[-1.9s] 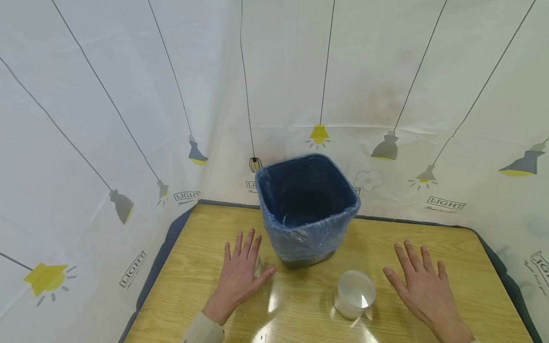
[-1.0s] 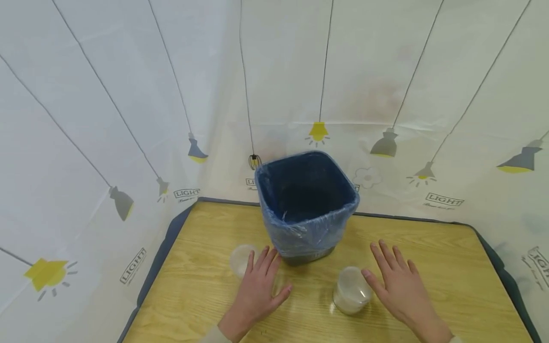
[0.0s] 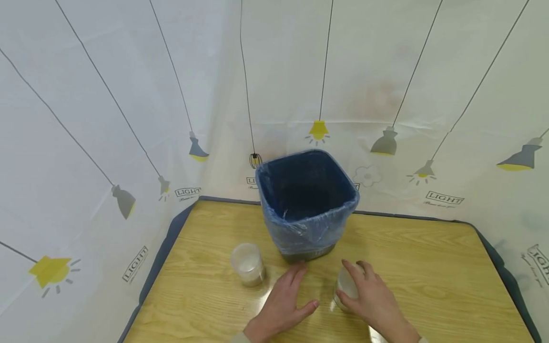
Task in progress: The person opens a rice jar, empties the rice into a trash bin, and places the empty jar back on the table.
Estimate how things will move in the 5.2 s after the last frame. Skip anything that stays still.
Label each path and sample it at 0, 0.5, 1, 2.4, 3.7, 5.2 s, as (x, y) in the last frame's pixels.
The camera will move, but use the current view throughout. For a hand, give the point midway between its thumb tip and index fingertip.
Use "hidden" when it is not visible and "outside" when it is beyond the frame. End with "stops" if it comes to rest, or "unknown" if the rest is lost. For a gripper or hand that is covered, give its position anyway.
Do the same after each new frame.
clear plastic rice jar: (345, 293) (348, 281) (343, 273) (341, 277) (332, 286) (333, 283)
clear round jar lid: (351, 282) (361, 272) (363, 270) (359, 267) (346, 274) (350, 276)
left hand: (312, 277) (329, 280) (338, 269) (340, 271) (333, 277) (333, 277)
right hand: (338, 270) (347, 259) (349, 254) (344, 253) (336, 260) (337, 263)

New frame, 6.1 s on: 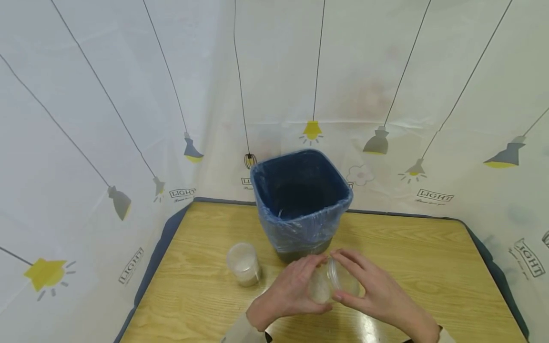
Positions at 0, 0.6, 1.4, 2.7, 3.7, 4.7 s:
right hand: (330, 267) (332, 258) (330, 265) (337, 256) (336, 269) (336, 256)

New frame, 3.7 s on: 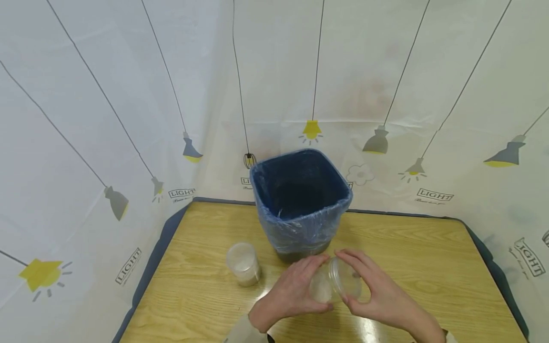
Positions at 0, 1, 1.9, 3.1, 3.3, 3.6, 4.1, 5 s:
right hand: (336, 269) (336, 256) (334, 265) (336, 256) (335, 260) stops

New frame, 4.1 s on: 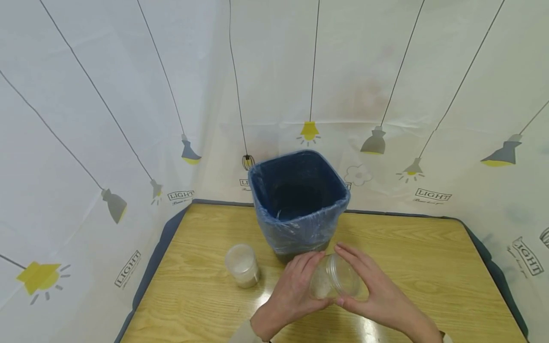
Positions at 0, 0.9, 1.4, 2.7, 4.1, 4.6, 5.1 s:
clear round jar lid: (345, 274) (345, 274) (347, 278) (347, 277) (365, 281) (359, 301) (360, 312)
right hand: (333, 266) (334, 263) (336, 268) (337, 267) (353, 266) (346, 291) (346, 302)

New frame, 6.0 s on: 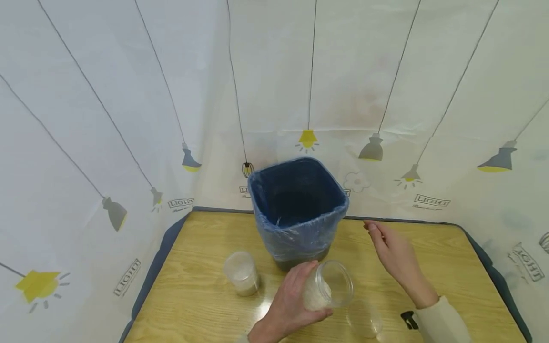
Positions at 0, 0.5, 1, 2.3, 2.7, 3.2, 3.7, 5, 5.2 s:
clear plastic rice jar: (327, 287) (326, 288) (323, 285) (271, 237) (272, 214) (278, 198) (285, 197) (294, 197) (296, 198)
blue trash bin with plastic liner: (298, 213) (298, 213) (302, 213) (336, 217) (334, 220) stops
left hand: (322, 281) (322, 282) (319, 280) (272, 233) (271, 213) (276, 198) (283, 195) (288, 187) (289, 188)
right hand: (363, 222) (339, 190) (342, 197) (378, 197) (377, 202) stops

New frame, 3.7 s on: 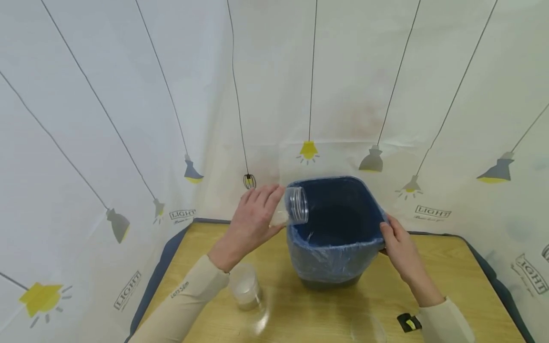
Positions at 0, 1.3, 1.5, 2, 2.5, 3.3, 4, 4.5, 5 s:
clear plastic rice jar: (287, 207) (295, 207) (297, 208) (298, 208) stops

